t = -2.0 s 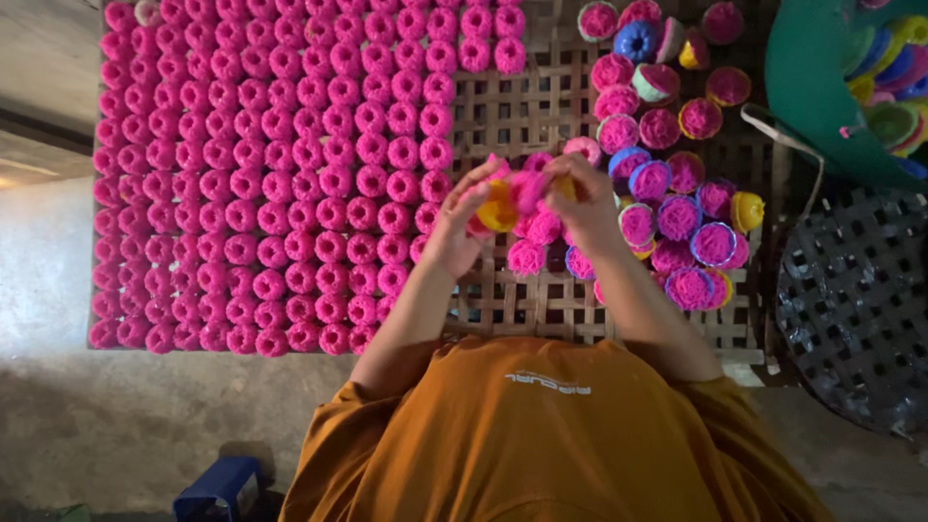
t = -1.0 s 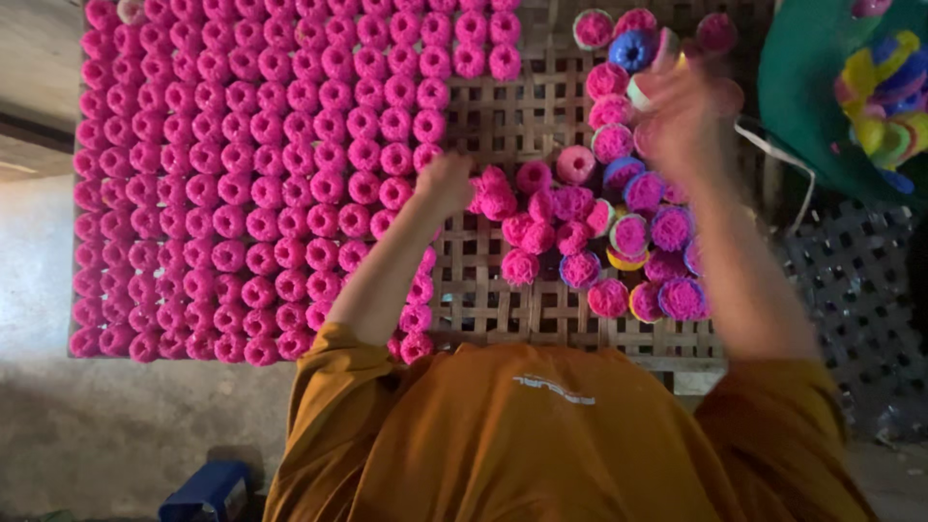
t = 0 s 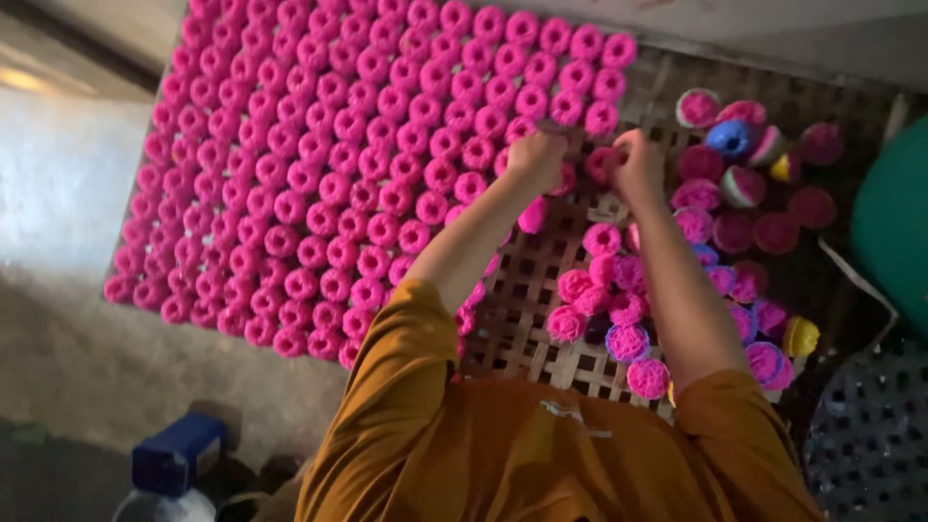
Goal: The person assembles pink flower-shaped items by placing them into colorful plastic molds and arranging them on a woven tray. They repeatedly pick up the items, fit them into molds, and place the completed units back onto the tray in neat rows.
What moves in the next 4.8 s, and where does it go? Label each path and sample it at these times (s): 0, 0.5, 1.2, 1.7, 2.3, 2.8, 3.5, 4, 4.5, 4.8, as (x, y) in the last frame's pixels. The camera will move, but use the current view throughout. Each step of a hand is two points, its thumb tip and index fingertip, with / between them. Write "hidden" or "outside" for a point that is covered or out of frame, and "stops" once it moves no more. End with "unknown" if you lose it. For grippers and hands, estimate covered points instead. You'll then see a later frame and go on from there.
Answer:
pink flower-shaped piece: (560, 177) (578, 129) (602, 97) stops
pink flower-shaped piece: (603, 165) (604, 150) (633, 106) stops
pink flower-shaped piece: (531, 215) (531, 215) (539, 206) (573, 160) (577, 149) (582, 127) stops
pink flower-shaped piece: (602, 241) (602, 241) (610, 226) (603, 169) (618, 136) stops
pink flower-shaped piece: hidden hidden hidden hidden hidden (560, 192) (561, 228) (564, 166) (558, 170) (561, 163)
pink flower-shaped piece: hidden hidden hidden hidden (609, 253) (608, 196) (602, 209) (598, 178) (589, 181) (593, 172)
left hand: (554, 167)/(556, 154) (559, 124)/(560, 112) (542, 208)/(542, 183) (566, 155)/(564, 144) (554, 161)/(552, 151) (553, 200)/(551, 177) (559, 239)/(581, 210) (561, 169)/(563, 152) (553, 166)/(546, 156) (537, 167)/(535, 153)
right hand: (609, 146)/(618, 141) (605, 146)/(618, 141) (614, 229)/(608, 214) (604, 160)/(610, 154) (603, 174)/(612, 159) (611, 203)/(626, 175) (605, 204)/(612, 187) (598, 176)/(608, 167) (584, 177)/(595, 172) (569, 210)/(577, 203)

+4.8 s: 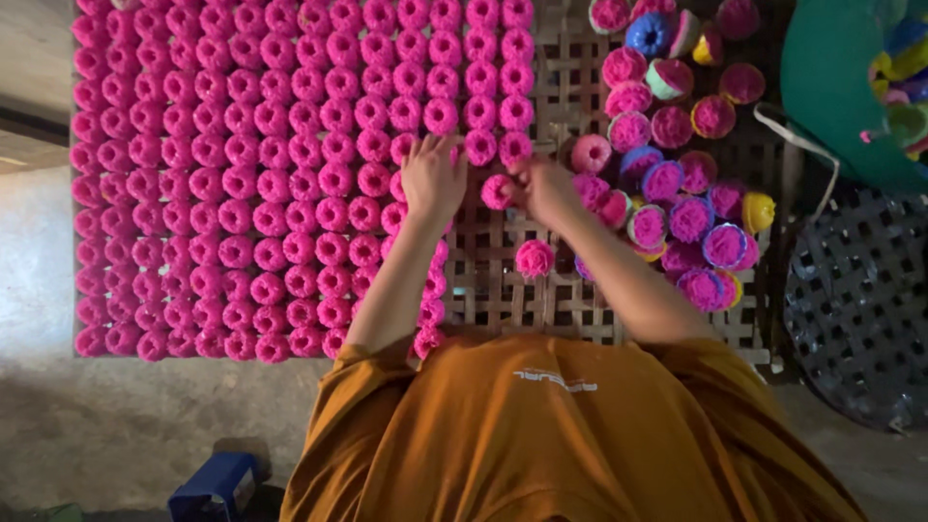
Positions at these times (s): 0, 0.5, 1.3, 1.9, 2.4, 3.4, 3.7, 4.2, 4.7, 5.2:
pink flower-shaped piece: (481, 146) (481, 146) (481, 146) (478, 149) (511, 148) stops
pink flower-shaped piece: (515, 148) (515, 148) (515, 148) (510, 152) (540, 149) stops
pink flower-shaped piece: (499, 191) (482, 181) (482, 195) (482, 195) (478, 183) (509, 177) stops
pink flower-shaped piece: hidden hidden hidden hidden (570, 188) (541, 179) stops
pink flower-shaped piece: (534, 258) (534, 258) (534, 258) (534, 258) (534, 258) (533, 249) (520, 245) (511, 227) (514, 207) (513, 206)
pink flower-shaped piece: hidden hidden hidden hidden (583, 231) (576, 232) (574, 233) (539, 210) stops
pink flower-shaped piece: hidden hidden hidden hidden hidden hidden hidden hidden (612, 219) (541, 244)
mint green plastic mold: hidden hidden hidden hidden hidden hidden hidden hidden (611, 222) (530, 243)
left hand: (463, 156)/(458, 142) (452, 183)/(447, 170) (472, 126)/(458, 104) (478, 156)/(465, 148) (475, 180)/(463, 173) (531, 250)/(520, 229) (518, 254)/(508, 225) (501, 223)/(498, 208) (495, 198)/(490, 188) (519, 214)/(551, 217)
right hand: (510, 188)/(515, 179) (489, 177)/(490, 172) (485, 86)/(487, 81) (521, 161)/(527, 149) (568, 197)/(573, 185) (567, 224)/(560, 214) (586, 224)/(582, 207) (541, 206)/(548, 186) (536, 210)/(552, 182) (532, 270)/(542, 215)

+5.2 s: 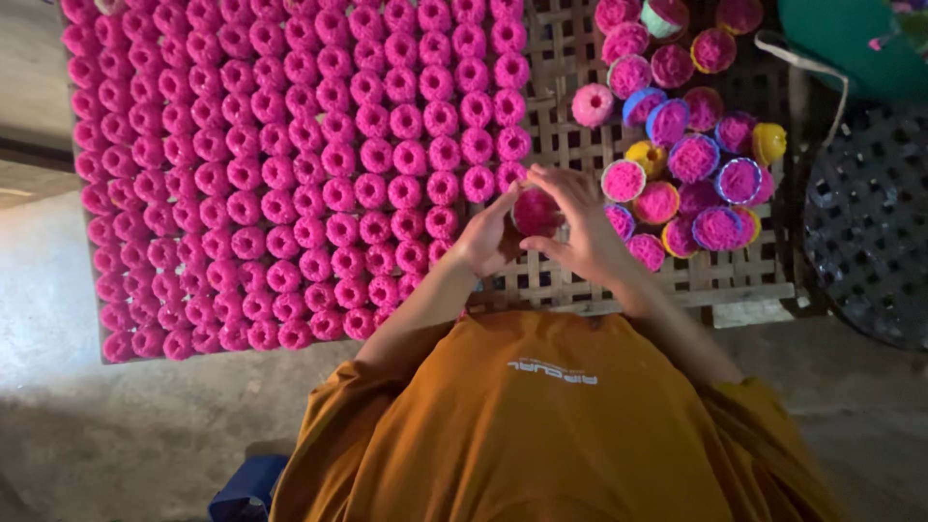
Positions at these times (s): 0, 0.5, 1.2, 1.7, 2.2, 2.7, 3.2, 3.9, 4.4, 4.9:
pink flower-shaped piece: (536, 212) (515, 219) (511, 214) (516, 200) (514, 195) (502, 196) (486, 206) (517, 180) stops
mint green plastic mold: (525, 212) (505, 219) (497, 217) (495, 199) (494, 191) (475, 194) (435, 182) (520, 217) (502, 224) (485, 225)
pink flower-shaped piece: (624, 180) (624, 180) (624, 180) (624, 180) (624, 180) (624, 180) (624, 180) (537, 210) (522, 216) (537, 198)
pale green plastic mold: (624, 183) (624, 183) (624, 183) (624, 183) (624, 183) (624, 183) (624, 183) (524, 214) (507, 224) (496, 228)
left hand: (511, 182)/(546, 182) (496, 203)/(518, 187) (494, 192)/(507, 181) (501, 194)/(507, 185) (508, 188)/(506, 181) (487, 196)/(484, 186) (446, 181)/(442, 168) (512, 188)/(539, 186) (504, 198)/(517, 196) (501, 216)/(495, 207)
right hand: (528, 240)/(534, 181) (529, 212)/(532, 202) (527, 213)/(529, 193) (526, 195)/(525, 191) (505, 197)/(518, 183) (503, 192)/(517, 173) (488, 202)/(499, 196) (529, 244)/(535, 168) (535, 220)/(537, 204) (540, 201)/(548, 182)

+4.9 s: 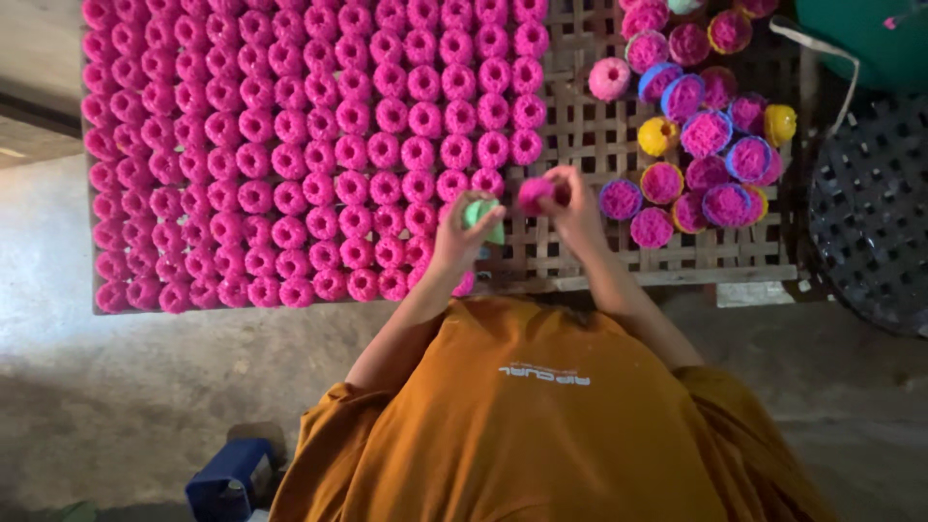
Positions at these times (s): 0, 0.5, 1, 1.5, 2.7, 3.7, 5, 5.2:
mint green plastic mold: (483, 219) (476, 216) (515, 234) (503, 229) (461, 191) (497, 201) (490, 213) (508, 219)
pink flower-shaped piece: (536, 196) (536, 176) (552, 173) stops
pale green plastic mold: (493, 225) (488, 221) (519, 236) (509, 232) (470, 193) hidden hidden hidden
blue plastic mold: (621, 199) (621, 199) (533, 234) (522, 235) (489, 195) hidden hidden hidden
pink flower-shaped piece: (621, 199) (621, 199) (546, 230) (534, 234) (511, 205) hidden hidden hidden
yellow plastic mold: (661, 183) (661, 183) (661, 183) (661, 183) (670, 164) (535, 215) (523, 217) (534, 223)
pink flower-shaped piece: (661, 183) (661, 183) (661, 183) (661, 183) (670, 165) (552, 200) (539, 209) hidden
pink plastic mold: (651, 228) (651, 228) (651, 228) (651, 228) (651, 228) (651, 228) (614, 217) (560, 227)
pink flower-shaped piece: (651, 228) (651, 228) (651, 228) (651, 228) (651, 228) (651, 228) (618, 217) (567, 229)
left hand: (500, 212)/(493, 202) (481, 205)/(479, 197) (518, 212)/(543, 204) (513, 222)/(521, 208) (479, 192)/(472, 176) (506, 199)/(516, 188) (505, 207)/(505, 195) (523, 219)/(538, 206)
right hand: (539, 197)/(549, 179) (544, 174)/(568, 150) (531, 266)/(541, 204) (543, 235)/(549, 224) (640, 171)/(683, 128) (566, 205)/(567, 193) (591, 243)/(608, 185) (532, 262)/(537, 192)

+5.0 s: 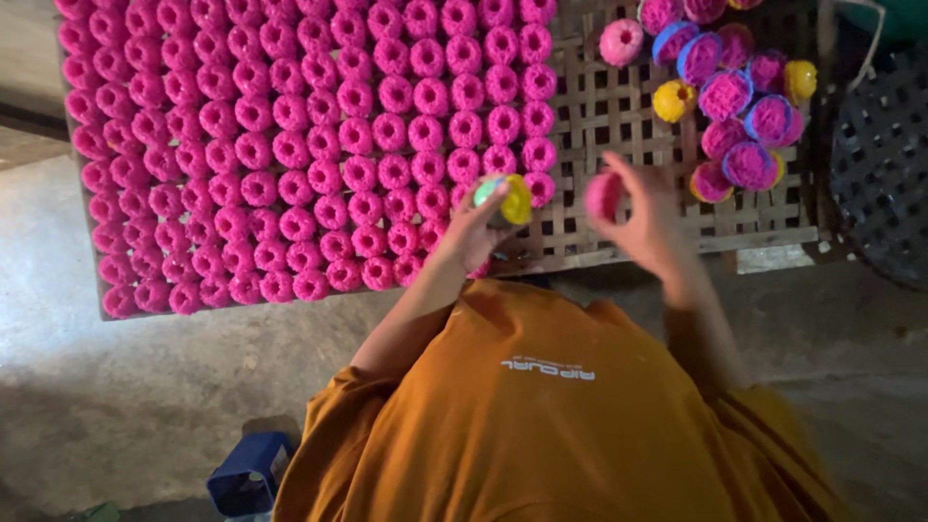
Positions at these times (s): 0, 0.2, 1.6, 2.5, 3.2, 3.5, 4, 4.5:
mint green plastic mold: (487, 194) (506, 200) (459, 160) (487, 171) (504, 193) (508, 194) (481, 192) (477, 187)
pale green plastic mold: hidden hidden (467, 160) hidden hidden hidden (487, 191) (483, 187)
blue plastic mold: hidden hidden (476, 159) hidden hidden hidden (492, 190) (489, 186)
yellow plastic mold: (513, 200) (521, 205) (492, 158) hidden hidden hidden hidden (494, 185)
pink plastic mold: (603, 197) (536, 210) (501, 157) (517, 172) hidden hidden hidden hidden
pink flower-shaped piece: (608, 197) (543, 212) (576, 173) hidden hidden hidden hidden hidden
orange-yellow plastic mold: (673, 100) (673, 100) (673, 100) (663, 84) (513, 191) (507, 200) (493, 195) (503, 186)
left hand: (502, 188)/(503, 175) (521, 200)/(536, 185) (504, 171)/(472, 139) (490, 174)/(496, 148) (508, 195)/(518, 172) (517, 196)/(524, 182) (504, 189)/(496, 174) (512, 192)/(488, 170)
right hand: (592, 221)/(608, 160) (530, 244)/(531, 172) (574, 180)/(585, 158) (643, 101)/(677, 65) (548, 187)/(544, 167) (545, 218)/(537, 204) (544, 198)/(535, 184) (564, 174)/(558, 161)

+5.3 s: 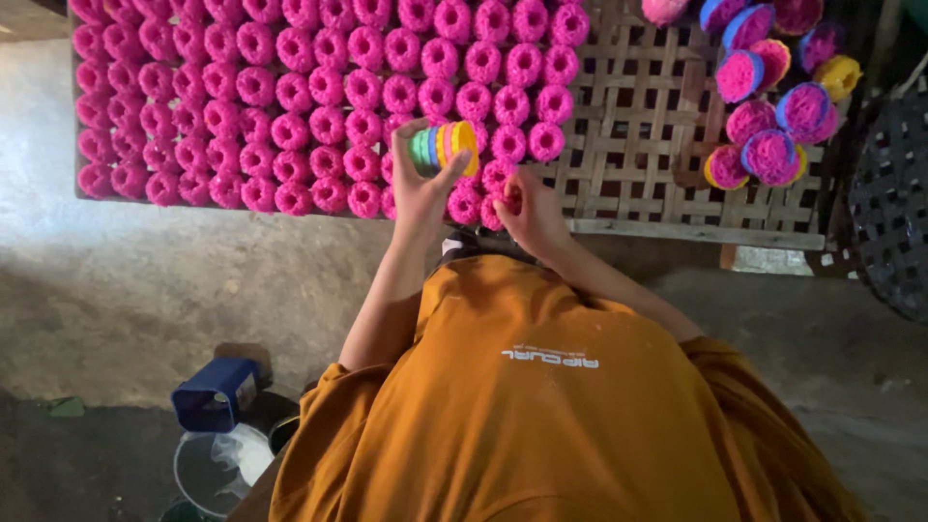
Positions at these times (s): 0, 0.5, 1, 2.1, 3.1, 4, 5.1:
mint green plastic mold: (422, 148) (566, 134) hidden hidden hidden hidden hidden
pale green plastic mold: (429, 148) (576, 139) hidden hidden hidden hidden hidden
blue plastic mold: (436, 148) (588, 144) hidden hidden hidden hidden hidden
yellow plastic mold: (445, 146) (595, 151) hidden hidden hidden hidden hidden
pink plastic mold: (452, 146) (601, 156) hidden hidden hidden hidden hidden
orange-yellow plastic mold: (464, 148) (606, 162) hidden hidden hidden hidden hidden
blue plastic mold: (770, 157) (770, 157) (770, 157) (770, 157) (509, 202) (454, 174) (461, 220)
pink flower-shaped piece: (770, 157) (770, 157) (770, 157) (770, 157) (513, 195) (506, 159) hidden
yellow mold with pink piece: hidden hidden hidden hidden hidden (477, 139) (523, 180)
left hand: (468, 155)/(429, 125) (590, 193)/(545, 89) (443, 166)/(436, 148) (457, 192)/(462, 182) (516, 159)/(547, 149) (479, 148)/(471, 118) (489, 163)/(509, 138)
right hand: (496, 203)/(512, 194) (638, 118)/(603, 95) unknown

